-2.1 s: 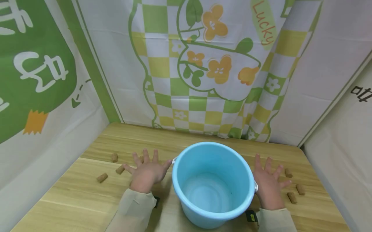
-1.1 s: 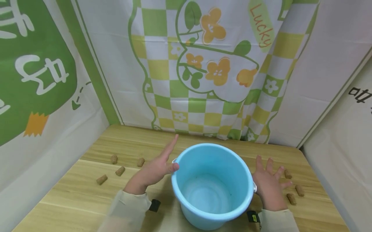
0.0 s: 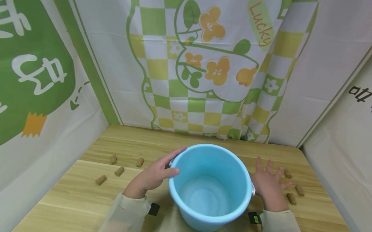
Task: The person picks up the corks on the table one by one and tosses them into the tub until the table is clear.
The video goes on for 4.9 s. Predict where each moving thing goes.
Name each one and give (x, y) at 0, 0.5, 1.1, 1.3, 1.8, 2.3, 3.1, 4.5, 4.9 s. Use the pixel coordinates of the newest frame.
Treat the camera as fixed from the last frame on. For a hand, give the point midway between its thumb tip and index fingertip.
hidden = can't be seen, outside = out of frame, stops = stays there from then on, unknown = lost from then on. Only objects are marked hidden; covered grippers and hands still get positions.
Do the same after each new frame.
light blue plastic bucket: (210, 186) (205, 178) stops
left hand: (178, 156) (173, 152) stops
right hand: (243, 162) (250, 156) (275, 151) (282, 151) (298, 157) (306, 174) (293, 182) (290, 184) (290, 181)

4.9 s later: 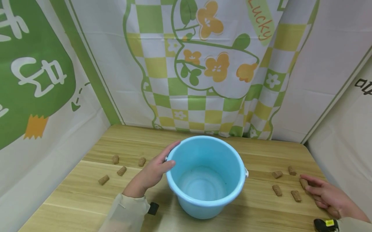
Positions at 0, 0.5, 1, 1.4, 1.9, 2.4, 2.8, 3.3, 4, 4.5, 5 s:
brown cork: (304, 184) (304, 181) (304, 181) (303, 181) (304, 181) (304, 181) (304, 181) (304, 181) (313, 174) (303, 153) (283, 144)
right hand: (294, 179) (296, 175) (296, 174) (296, 175) (296, 175) (296, 175) (296, 175) (297, 175) (309, 170) (300, 150) (282, 140)

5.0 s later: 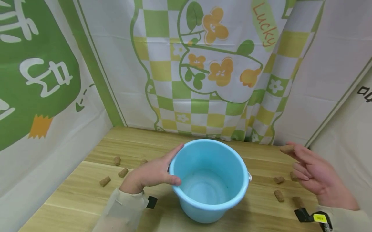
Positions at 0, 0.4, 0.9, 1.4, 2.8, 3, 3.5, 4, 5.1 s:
brown cork: (287, 149) (273, 146) (254, 150) (237, 155) (229, 159) (229, 159) (228, 160) (227, 161) (221, 201)
right hand: (285, 144) (270, 142) (249, 146) (233, 150) (223, 153) (222, 154) (221, 155) stops

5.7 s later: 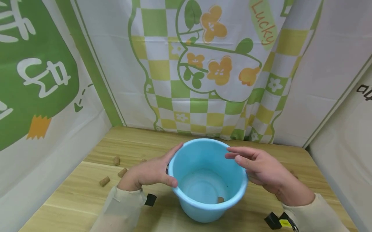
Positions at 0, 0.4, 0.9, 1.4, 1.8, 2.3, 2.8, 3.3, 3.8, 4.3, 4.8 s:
right hand: (226, 153) (260, 142) (284, 149) (300, 168) (302, 174) (290, 168) (285, 170) (281, 169) (284, 167) stops

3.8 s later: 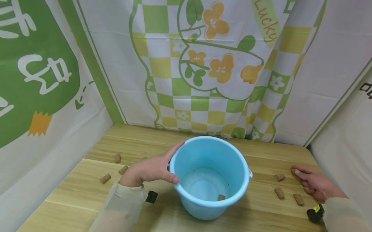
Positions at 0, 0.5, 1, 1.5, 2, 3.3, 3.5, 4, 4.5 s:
brown cork: (295, 171) (295, 171) (294, 171) (294, 171) (294, 172) (299, 168) (299, 161) (284, 145) (266, 139)
right hand: (285, 166) (285, 166) (286, 166) (286, 166) (287, 166) (293, 165) (294, 158) (280, 142) (262, 136)

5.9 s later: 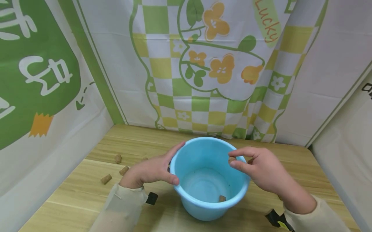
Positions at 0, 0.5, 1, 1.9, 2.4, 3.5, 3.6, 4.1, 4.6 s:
brown cork: (232, 160) (231, 160) (227, 157) (190, 187) stops
right hand: (223, 158) (222, 158) (219, 155) (227, 145) (257, 139) (287, 176) (288, 179) (288, 188) (289, 192)

